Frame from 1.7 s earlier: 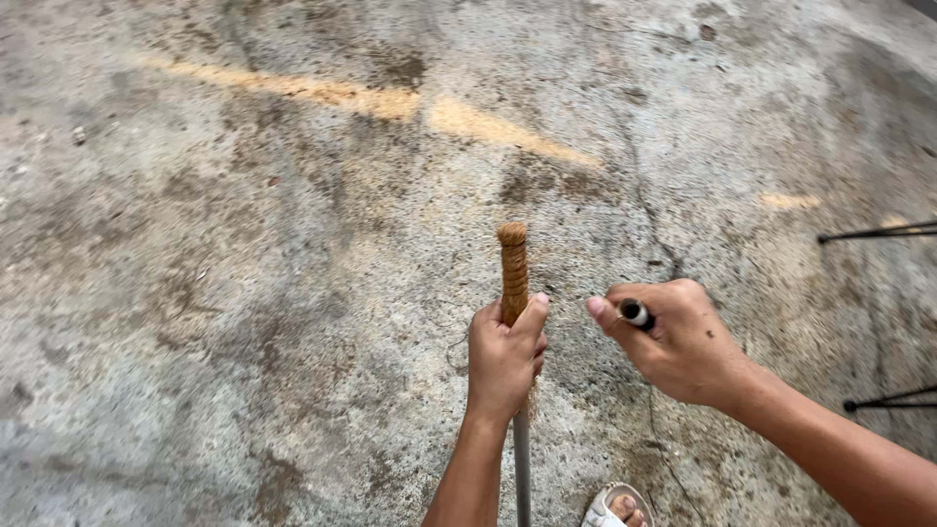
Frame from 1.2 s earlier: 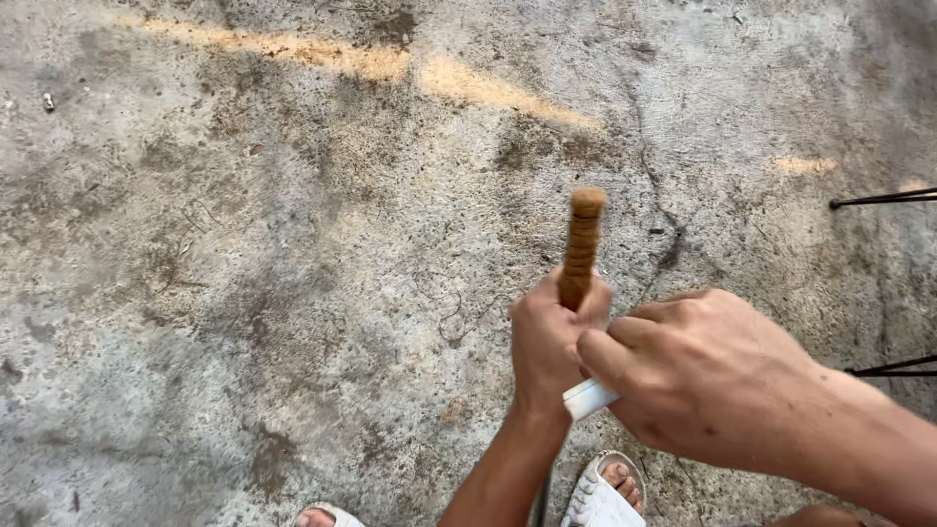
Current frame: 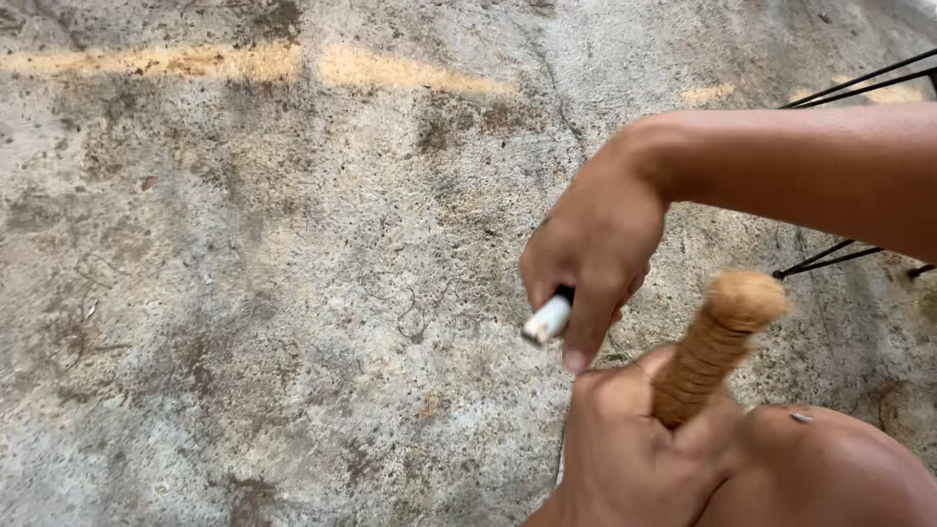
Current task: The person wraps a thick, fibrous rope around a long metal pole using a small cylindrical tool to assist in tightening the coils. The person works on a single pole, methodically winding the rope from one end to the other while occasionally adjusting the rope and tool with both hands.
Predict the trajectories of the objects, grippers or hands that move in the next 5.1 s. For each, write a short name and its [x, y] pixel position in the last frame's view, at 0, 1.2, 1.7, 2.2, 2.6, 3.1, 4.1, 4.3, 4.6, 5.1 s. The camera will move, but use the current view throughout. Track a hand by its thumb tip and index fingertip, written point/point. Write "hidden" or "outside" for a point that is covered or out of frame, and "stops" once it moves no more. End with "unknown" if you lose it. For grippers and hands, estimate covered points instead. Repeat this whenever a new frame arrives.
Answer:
gray pole wrapped in coconut fiber: [700, 366] [609, 67] outside [732, 26] [814, 114] [782, 116] [637, 57] [628, 24] [632, 2] outside
small white tube spool of black thread: [550, 316] outside [838, 253] [569, 337] [534, 101] outside outside [934, 90] [806, 240] [551, 279]
left hand: [715, 389]/[697, 413] [662, 94]/[604, 183] [645, 37]/[617, 121] [779, 67]/[689, 108] [840, 161]/[729, 166] [817, 160]/[704, 214] [702, 145]/[623, 196] [688, 84]/[616, 153] [669, 72]/[619, 136] [772, 91]/[740, 112]
right hand: [581, 369]/[622, 344] outside/[822, 77] [774, 187]/[760, 246] [661, 237]/[660, 189] [590, 126]/[695, 53] [636, 38]/[724, 44] [832, 37]/[829, 157] [819, 73]/[819, 188] [751, 197]/[765, 237] [683, 197]/[777, 103]

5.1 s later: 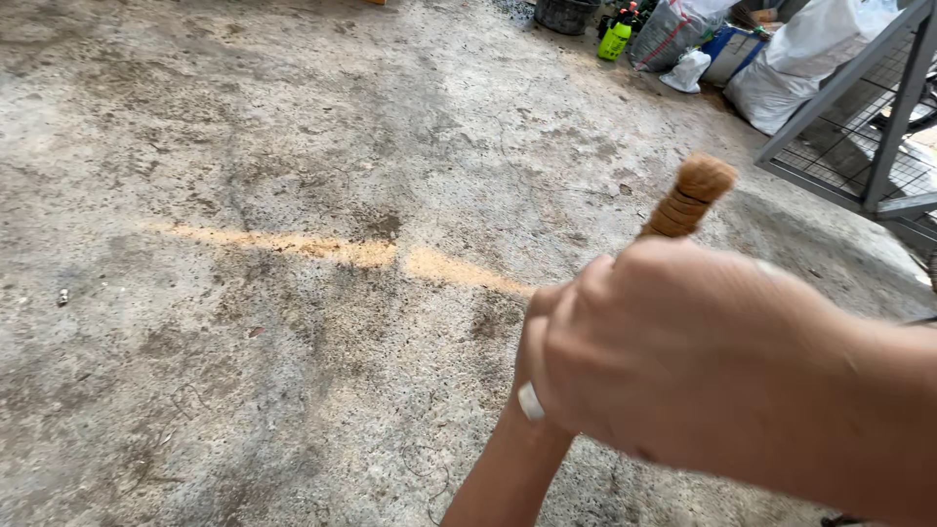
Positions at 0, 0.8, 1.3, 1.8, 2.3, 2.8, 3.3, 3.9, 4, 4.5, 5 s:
gray pole wrapped in coconut fiber: [676, 214] [710, 390] [572, 272] [550, 262] [564, 254] [634, 256] [656, 301] [687, 365] [621, 331] [487, 252] [518, 245]
small white tube spool of black thread: [531, 401] [616, 285] [668, 264] [704, 297] [703, 353] [610, 429] [544, 353] [590, 311] [586, 273] [579, 253] [583, 193]
left hand: [654, 297]/[647, 307] [699, 426]/[661, 437] [590, 311]/[565, 344] [571, 291]/[550, 321] [575, 289]/[559, 303] [628, 305]/[595, 318] [675, 361]/[655, 367] [673, 414]/[651, 402] [619, 368]/[609, 358] [485, 285]/[503, 298] [514, 294]/[529, 306]
right hand: [613, 353]/[656, 303] [599, 332]/[650, 344] [630, 272]/[646, 308] [645, 299]/[671, 353] [641, 344]/[664, 363] [634, 391]/[677, 359] [591, 352]/[603, 340] [595, 350]/[605, 360] [562, 306]/[570, 312] [529, 258]/[548, 301] [550, 193]/[575, 244]

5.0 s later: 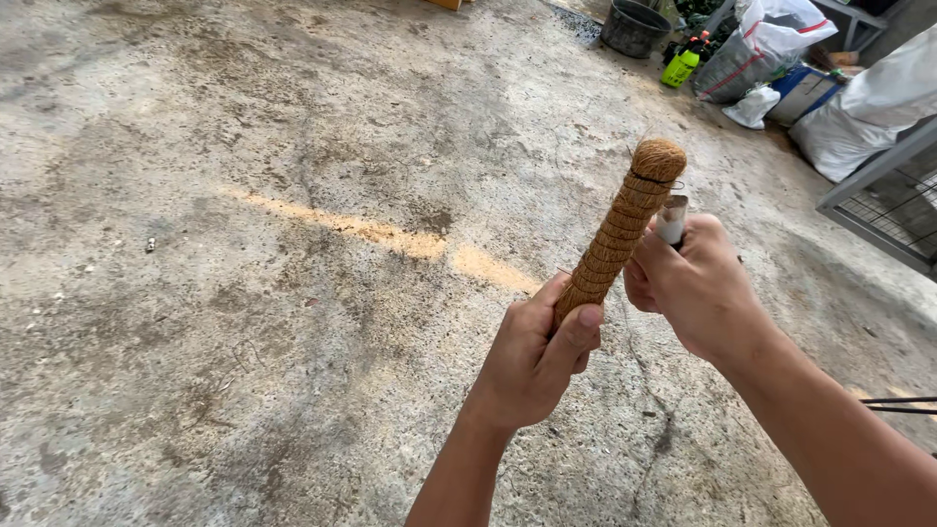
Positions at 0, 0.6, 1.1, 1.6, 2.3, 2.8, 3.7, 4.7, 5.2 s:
gray pole wrapped in coconut fiber: [600, 263] [604, 243] [621, 253] [622, 242] [821, 469] [762, 373] [650, 254] [856, 458] [810, 428]
small white tube spool of black thread: [671, 222] [682, 324] [717, 264] [594, 383] [713, 378] [798, 302] [763, 373] [702, 404] [757, 354]
left hand: [593, 311]/[598, 325] [600, 287]/[599, 297] [614, 297]/[611, 313] [619, 291]/[611, 299] [820, 490]/[769, 462] [737, 404]/[726, 409] [628, 308]/[628, 297] [810, 497]/[767, 490] [780, 465]/[748, 462]
right hand: [635, 218]/[654, 272] [631, 310]/[648, 338] [666, 259]/[681, 311] [648, 369]/[663, 346] [729, 440]/[787, 405] [762, 339]/[754, 342] [695, 361]/[713, 399] [730, 419]/[779, 395] [748, 390]/[776, 398]

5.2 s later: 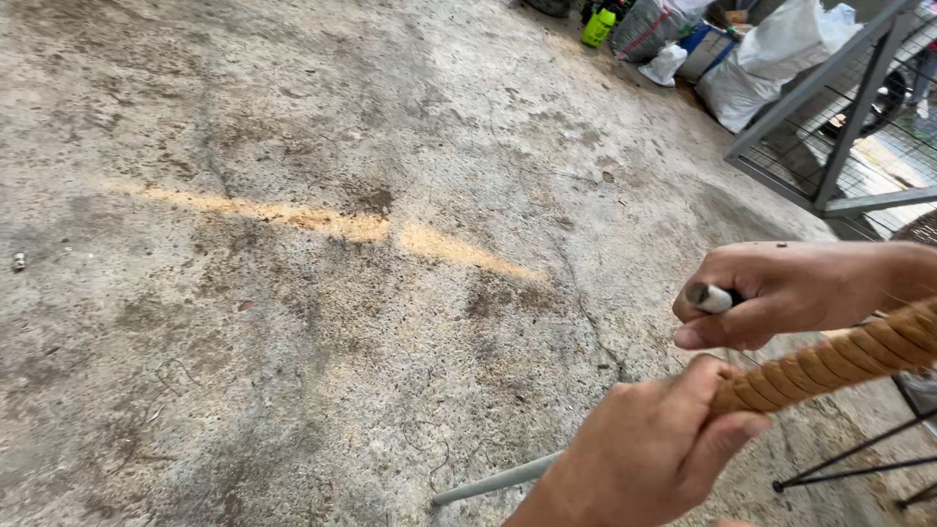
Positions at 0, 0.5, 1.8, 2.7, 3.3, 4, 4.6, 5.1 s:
gray pole wrapped in coconut fiber: [783, 381] [612, 213] [594, 259] [563, 223] [555, 213] [637, 275] [567, 235] [554, 219]
small white tube spool of black thread: [712, 299] [646, 264] [636, 223] [636, 248] [708, 240] [727, 197] [667, 219] [663, 379]
left hand: [762, 425]/[723, 418] [603, 272]/[606, 284] [619, 227]/[582, 185] [610, 232]/[575, 208] [578, 249]/[550, 296] [638, 325]/[618, 369] [581, 282]/[571, 317] [580, 252]/[565, 270]
right hand: [707, 336]/[730, 338] [607, 256]/[585, 227] [605, 234]/[575, 244] [608, 246]/[591, 291] [677, 228]/[695, 290] [695, 191]/[696, 243] [631, 218]/[653, 269] [643, 357]/[657, 376]

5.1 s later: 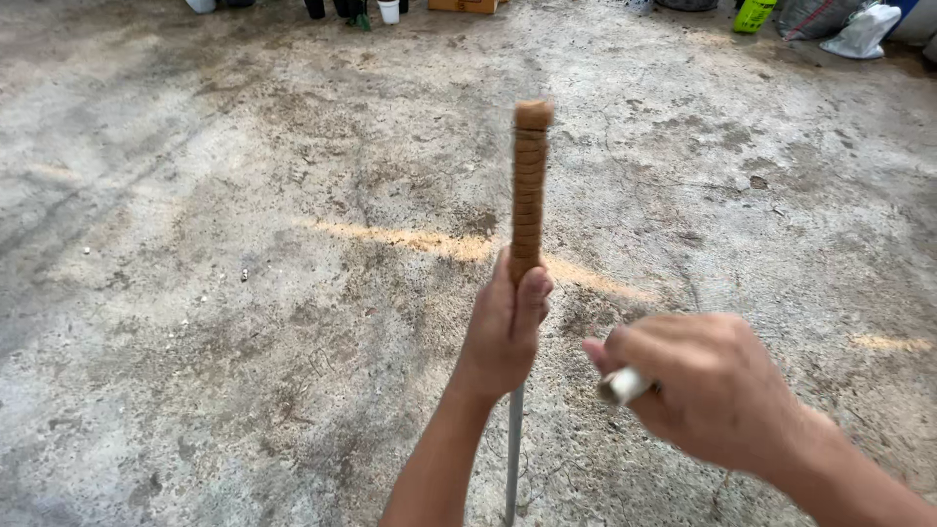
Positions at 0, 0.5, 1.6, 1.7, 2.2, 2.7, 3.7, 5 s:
gray pole wrapped in coconut fiber: [526, 242] [860, 421] [657, 273] [654, 263] [682, 263] [891, 218] [616, 261] [635, 397]
small white tube spool of black thread: [625, 386] [662, 359] [781, 299] [782, 306] [694, 409] [620, 359] [674, 312] [683, 373]
left hand: [544, 267]/[549, 285] [797, 458]/[786, 418] [645, 314]/[662, 318] [643, 309]/[656, 326] [662, 313]/[671, 329] [728, 379]/[743, 359] [612, 299]/[621, 291] [611, 351]/[608, 330]
right hand: [598, 362]/[627, 384] [683, 377]/[723, 356] [728, 290]/[741, 338] [725, 300]/[738, 352] [672, 411]/[689, 401] [667, 368]/[694, 350] [619, 312]/[607, 303] [649, 375]/[625, 392]

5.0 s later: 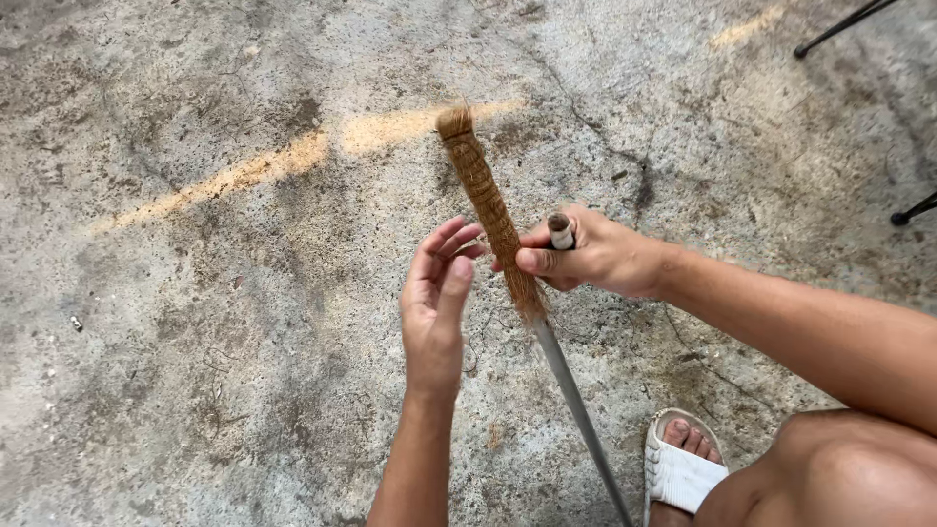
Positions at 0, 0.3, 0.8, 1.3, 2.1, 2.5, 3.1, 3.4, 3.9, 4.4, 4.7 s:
gray pole wrapped in coconut fiber: [520, 285] [645, 196] [709, 291] [752, 328] [764, 387] [725, 400] [748, 418] [765, 424] [831, 504] [900, 468] [904, 388]
small white tube spool of black thread: [561, 233] [692, 171] [748, 281] [773, 333] [795, 408] [746, 420] [760, 438] [779, 445] outside outside outside
twisted roll of coconut fiber: hidden hidden [870, 490] [870, 490] [870, 490] [870, 490] [895, 394] [831, 299] [852, 293] stops
curled clump of coconut fiber: hidden hidden outside outside outside outside [909, 476] [832, 382] [852, 377] [852, 377] hidden
left hand: [468, 261]/[462, 224] [437, 267]/[439, 252] [530, 265]/[516, 252] [697, 254]/[681, 245] [690, 248]/[678, 243] [879, 426]/[878, 424] [872, 353]/[875, 348] [802, 270]/[813, 256] [901, 472]/outside outside [926, 359]/outside
right hand: [524, 259]/[511, 279] [659, 167]/[630, 177] [736, 266]/[723, 266] [774, 312]/[744, 310] [792, 384]/[771, 386] [742, 391]/[732, 387] [773, 413]/[735, 410] [785, 419]/[753, 415] [856, 512]/[822, 498] [930, 478]/[913, 452] outside/[910, 377]

